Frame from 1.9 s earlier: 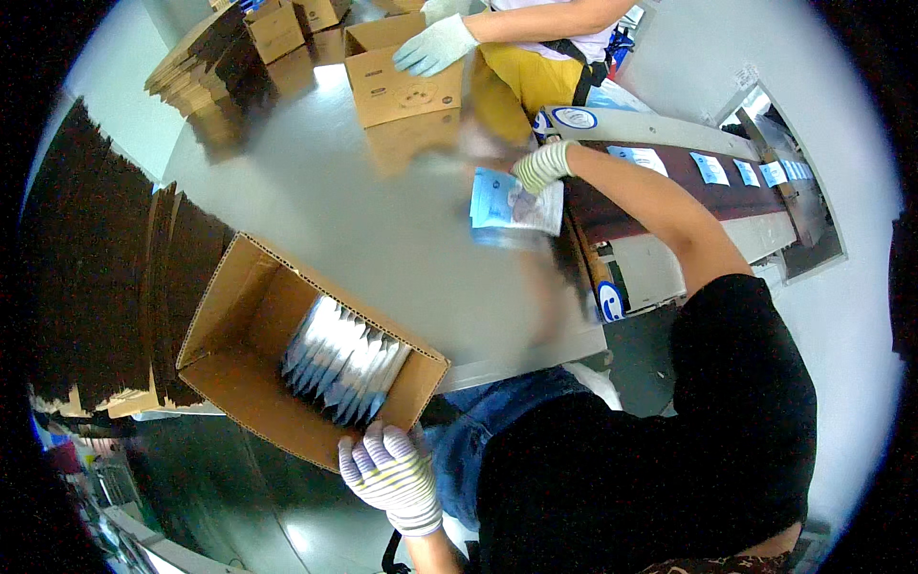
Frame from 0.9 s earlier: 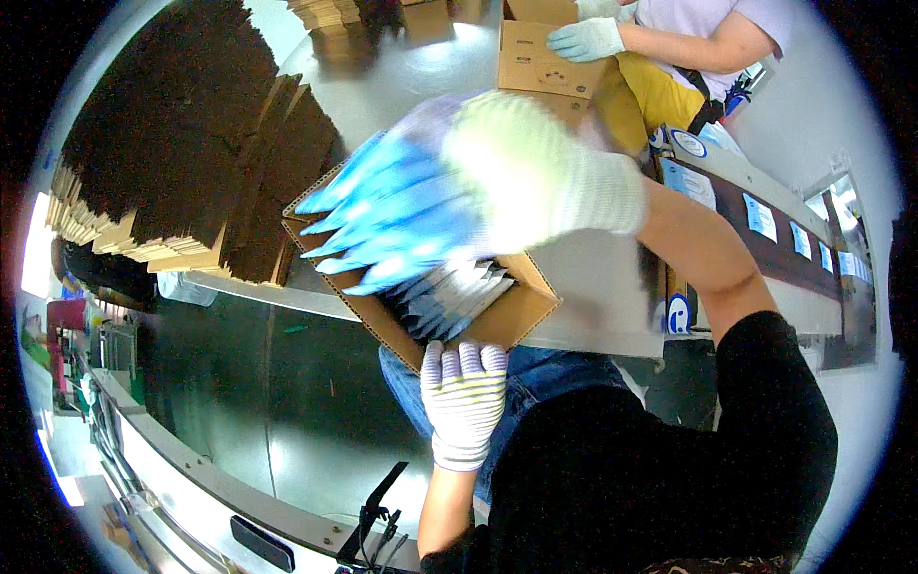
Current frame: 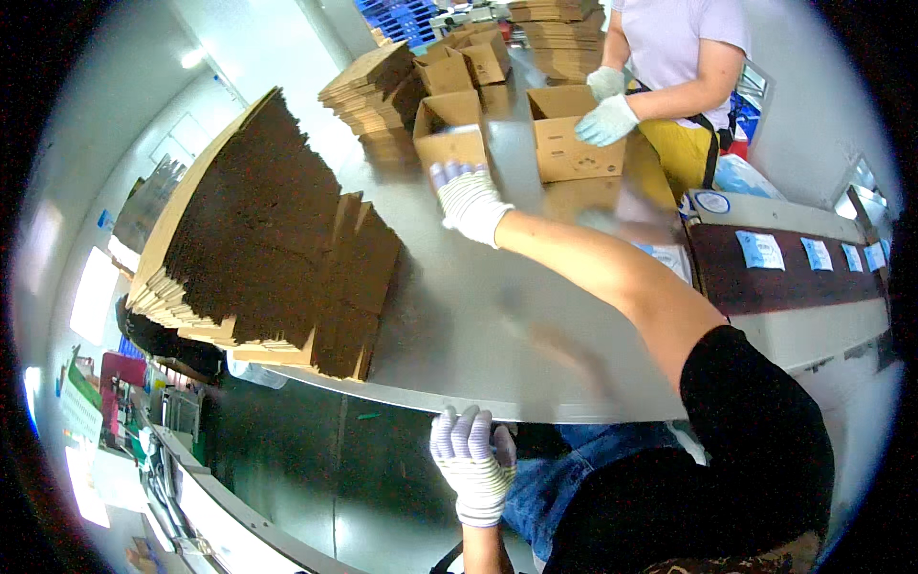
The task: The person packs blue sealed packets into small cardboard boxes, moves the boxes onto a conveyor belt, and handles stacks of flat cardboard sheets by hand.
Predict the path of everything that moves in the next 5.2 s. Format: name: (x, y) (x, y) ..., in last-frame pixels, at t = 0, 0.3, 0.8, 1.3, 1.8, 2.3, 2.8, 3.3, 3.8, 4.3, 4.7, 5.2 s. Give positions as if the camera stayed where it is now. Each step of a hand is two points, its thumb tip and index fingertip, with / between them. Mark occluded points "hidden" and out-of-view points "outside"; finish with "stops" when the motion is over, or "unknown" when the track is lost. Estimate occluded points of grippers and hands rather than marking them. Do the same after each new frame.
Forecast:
small cardboard box: (450, 132) (440, 96) stops
small cardboard box: hidden hidden (162, 227) (351, 324) (464, 389) (462, 364) (484, 369) (482, 353) (427, 373) (514, 326) (493, 333) (477, 323)
left hand: (494, 431)/(481, 415) (533, 427)/(520, 409) (518, 434)/(508, 422) (464, 473)/(450, 467) (376, 469)/(340, 462) (394, 429)/(342, 416) (508, 372)/(512, 358) (455, 337)/(459, 327) (438, 389)/(435, 383) (538, 380)/(534, 364) (432, 402)/(408, 372) (508, 381)/(496, 379)
right hand: (442, 218)/(433, 183) (296, 255)/(264, 212) (185, 252)/(179, 243) (536, 503)/(503, 508) (600, 213)/(563, 224) (591, 263)/(572, 240) (544, 326)/(514, 273) (489, 303)/(486, 290) (573, 254)/(556, 232) (507, 329)/(504, 272) (527, 376)/(539, 340) (509, 247)/(508, 255)

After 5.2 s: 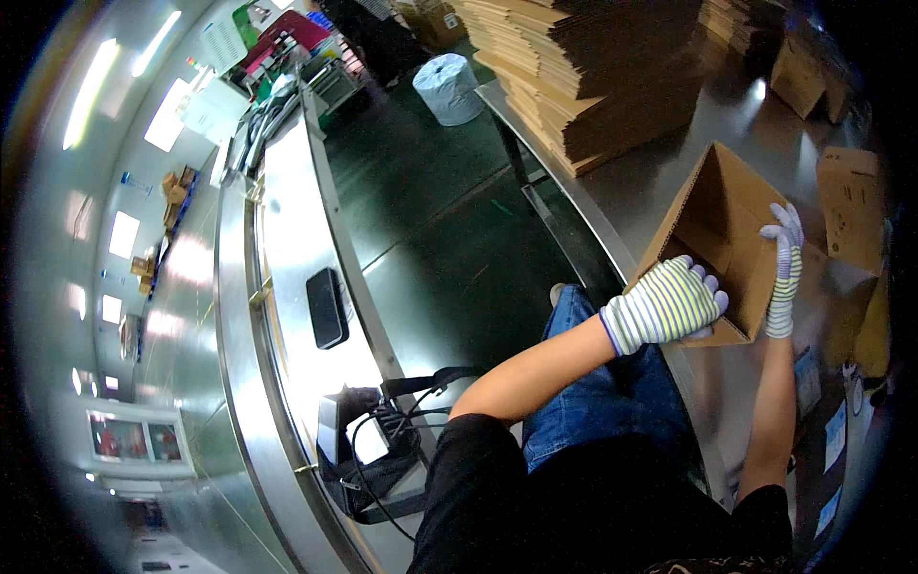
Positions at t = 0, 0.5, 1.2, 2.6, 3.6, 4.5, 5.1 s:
left hand: (708, 315)/(702, 302) (707, 332)/(693, 300) (694, 324)/(672, 294) (695, 325)/(665, 296) (697, 327)/(668, 297) (689, 313)/(660, 289) (690, 311)/(657, 288)
right hand: (778, 233)/(767, 235) (763, 233)/(749, 218) (752, 228)/(741, 222) (750, 226)/(736, 219) (750, 224)/(736, 220) (748, 222)/(734, 218) (734, 345)/(739, 331)

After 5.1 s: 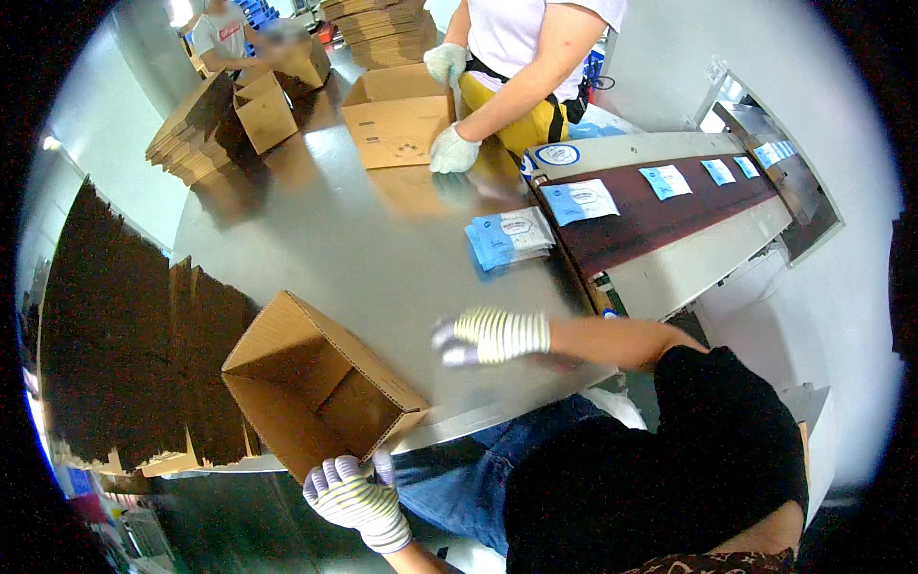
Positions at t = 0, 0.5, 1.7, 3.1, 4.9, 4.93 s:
small cardboard box: (321, 387) (323, 384) (338, 388) (343, 395) (363, 399) (363, 396)
bunch of blue sealed packets: (509, 238) (512, 238) (395, 430) (407, 424) stops
left hand: (384, 442)/(356, 468) (380, 442)/(353, 467) (448, 447)/(425, 472) (435, 452)/(408, 468) (459, 468)/(448, 469) (459, 469)/(447, 471)
right hand: (450, 356)/(440, 340) (509, 239)/(509, 228) (416, 424)/(410, 413) (527, 207)/(521, 194) (383, 310)/(333, 264) (392, 284)/(346, 238)

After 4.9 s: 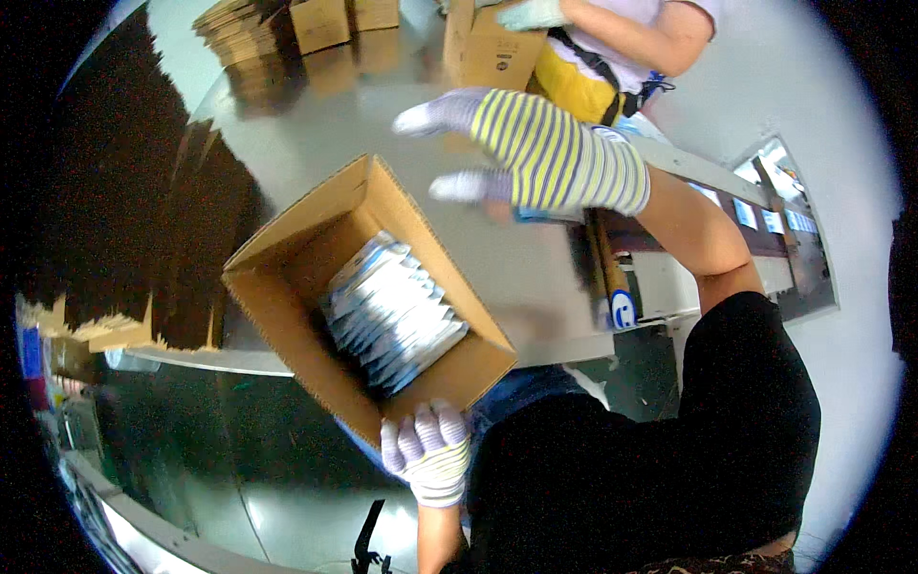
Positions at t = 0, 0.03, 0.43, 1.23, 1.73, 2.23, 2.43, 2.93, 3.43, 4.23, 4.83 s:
small cardboard box: (367, 301) (368, 298) (368, 306) (367, 306) (372, 305) (379, 282) (377, 286) (368, 290) (369, 290) (359, 298) (359, 298)
few blue sealed packets: hidden hidden (668, 191) (637, 186) (642, 136) (606, 164) (628, 122) (619, 131) hidden hidden hidden
bunch of blue sealed packets: (548, 214) (548, 214) (548, 214) (548, 214) (548, 214) (548, 214) (548, 214) (548, 214) (548, 214) (485, 242) (493, 253)
left hand: (452, 405)/(440, 403) (451, 406)/(439, 405) (460, 410)/(437, 405) (458, 408)/(430, 402) (461, 405)/(424, 399) (445, 379)/(410, 385) (446, 383)/(410, 385) (441, 386)/(405, 390) (440, 390)/(410, 390) stops
right hand: (449, 193)/(413, 127) (465, 172)/(433, 110) (639, 141)/(628, 133) (653, 209)/(644, 174) (647, 146)/(646, 138) (608, 168)/(599, 145) (628, 131)/(629, 110) (623, 131)/(617, 119) (570, 156)/(551, 142) (502, 272)/(482, 196) (521, 348)/(502, 304)

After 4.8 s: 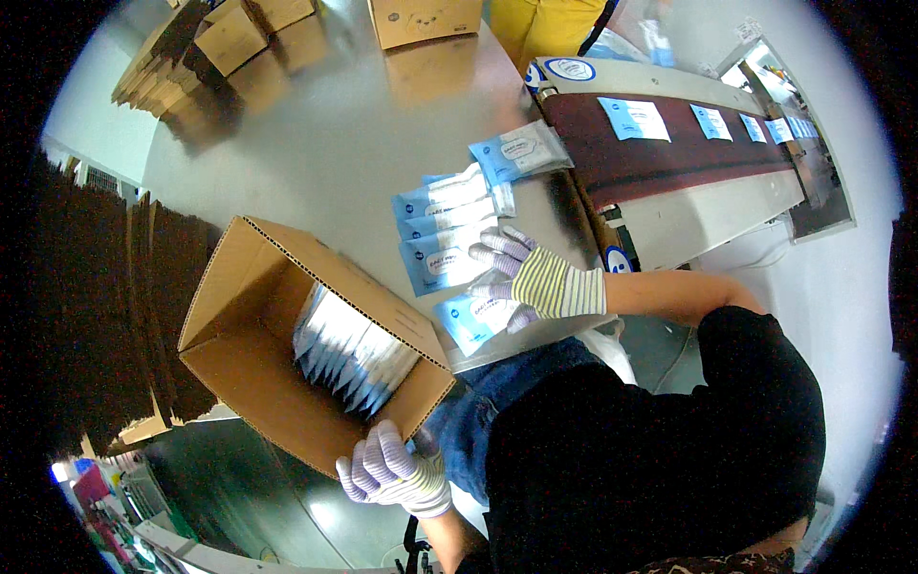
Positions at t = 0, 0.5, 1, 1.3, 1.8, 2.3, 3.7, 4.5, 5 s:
small cardboard box: (313, 344) (313, 347) (323, 316) (337, 286) (327, 301) (306, 349) (337, 341) (364, 379) (269, 366)
bunch of blue sealed packets: (449, 244) (449, 223) (449, 223) (449, 223) (449, 223) (448, 251) (482, 280) (445, 282) (468, 314)
blue sealed packet: (448, 264) (450, 254) (579, 62) (584, 62) (598, 61) hidden hidden hidden hidden
left hand: (416, 421)/(385, 424) (410, 421)/(382, 426) (415, 421)/(382, 423) (404, 421)/(375, 424) (405, 418)/(376, 421) (420, 424)/(394, 429) (415, 416)/(383, 418) (397, 426)/(363, 425) (406, 417)/(379, 417)
right hand: (510, 334)/(478, 291) (469, 246)/(471, 221) (595, 57)/(586, 49) (603, 57)/(602, 49) (521, 95)/(514, 80) (458, 261)/(442, 240) (506, 307)/(469, 244) (455, 301)/(428, 240) (493, 336)/(462, 281)

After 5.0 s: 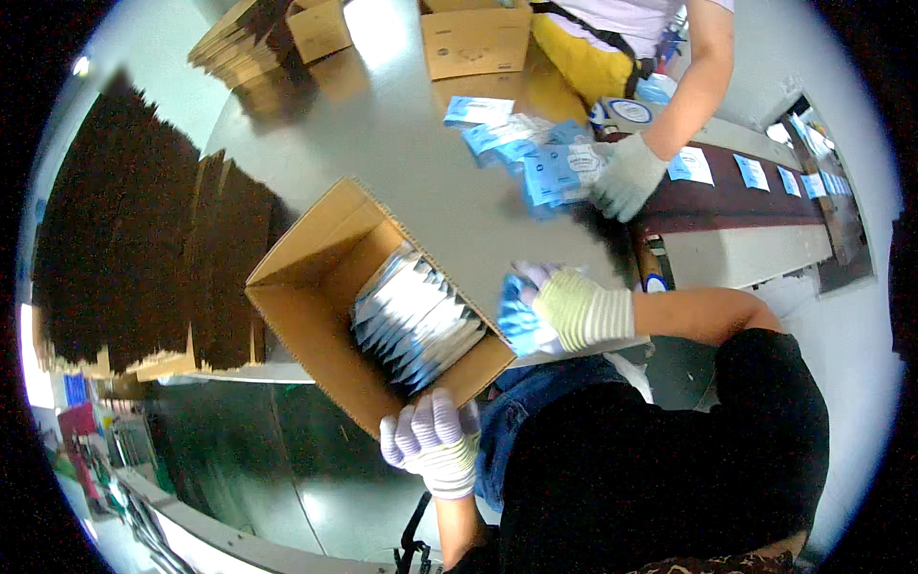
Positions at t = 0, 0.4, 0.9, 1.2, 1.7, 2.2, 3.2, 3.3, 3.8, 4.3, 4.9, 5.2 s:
small cardboard box: (376, 309) (386, 329) (355, 306) (383, 267) outside stops
small cardboard box: hidden hidden hidden hidden hidden (56, 183) (407, 106) (403, 158) (424, 277) (415, 302) (419, 298) (394, 311)
bunch of blue sealed packets: (531, 313) (432, 192) (366, 251) (366, 251) hidden hidden hidden hidden hidden hidden hidden hidden
left hand: (464, 396)/(441, 390) (484, 394)/(466, 390) (464, 394)/(438, 392) (410, 420)/(378, 411) unknown
right hand: (545, 340)/(524, 286) (469, 269)/(423, 164) (426, 402)/(398, 347) (446, 377)/(440, 358) (392, 367)/(365, 341) (463, 392)/(440, 363) (511, 83)/(524, 26) (534, 73)/(524, 43) (475, 159)/(498, 141) (420, 257)/(408, 175) (416, 280)/(435, 265) (357, 276)/(355, 251)

